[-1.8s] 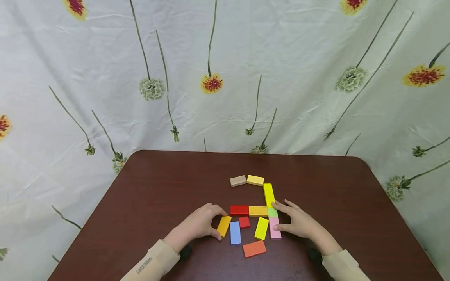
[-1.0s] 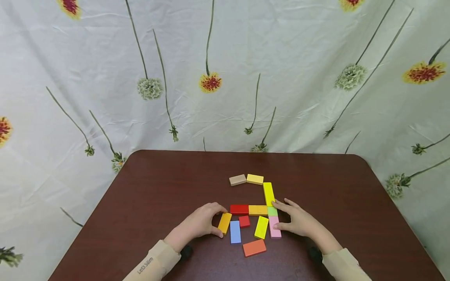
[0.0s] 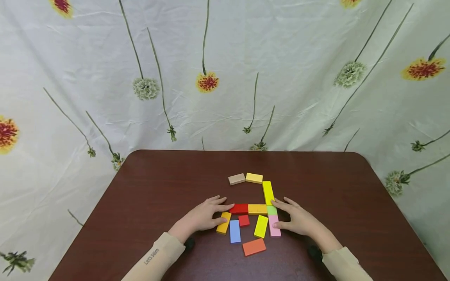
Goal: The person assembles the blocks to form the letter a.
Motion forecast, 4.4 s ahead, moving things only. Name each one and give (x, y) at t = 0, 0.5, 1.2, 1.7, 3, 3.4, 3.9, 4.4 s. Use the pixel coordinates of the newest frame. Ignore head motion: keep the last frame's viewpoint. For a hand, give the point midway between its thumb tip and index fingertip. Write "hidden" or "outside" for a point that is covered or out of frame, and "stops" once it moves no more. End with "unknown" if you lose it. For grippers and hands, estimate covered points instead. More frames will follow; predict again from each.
light blue rectangular block: (235, 231) (235, 231) (235, 231) (233, 230) (230, 246) stops
right hand: (263, 214) (263, 214) (242, 213) (223, 232) (223, 252) (221, 250) (221, 248) (246, 239)

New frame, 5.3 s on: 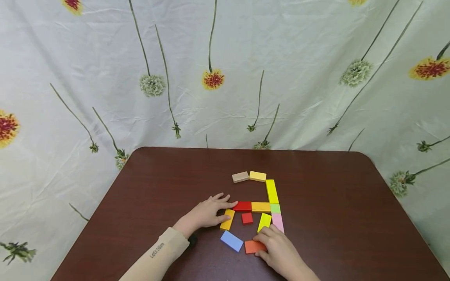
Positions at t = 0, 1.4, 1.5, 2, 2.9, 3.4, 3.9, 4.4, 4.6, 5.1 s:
bright yellow rectangular block: (264, 223) (264, 224) (264, 224) (269, 228) (282, 254) (281, 250) (284, 252) stops
right hand: (245, 246) (255, 226) (253, 227) (258, 231) (272, 259) (264, 250) (226, 243) stops

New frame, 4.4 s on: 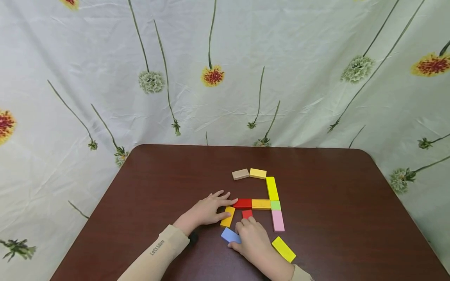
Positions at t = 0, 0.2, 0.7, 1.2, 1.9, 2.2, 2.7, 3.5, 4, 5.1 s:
small red square block: (247, 215) (247, 215) (247, 215) (247, 215) (247, 215) (247, 215) (247, 215) (247, 216) (260, 225) (268, 232)
right hand: (225, 241) (225, 241) (227, 242) (236, 240) (248, 246) (247, 245) (249, 219) (238, 217) (251, 225) (260, 231)

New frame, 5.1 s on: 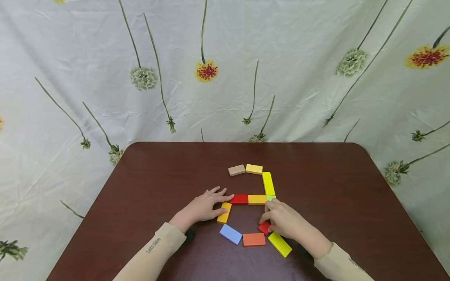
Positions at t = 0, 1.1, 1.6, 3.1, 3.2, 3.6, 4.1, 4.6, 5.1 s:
right hand: (256, 226) (267, 220) (267, 220) (272, 241) (272, 240) (272, 240) (260, 231) (255, 232) (257, 233)

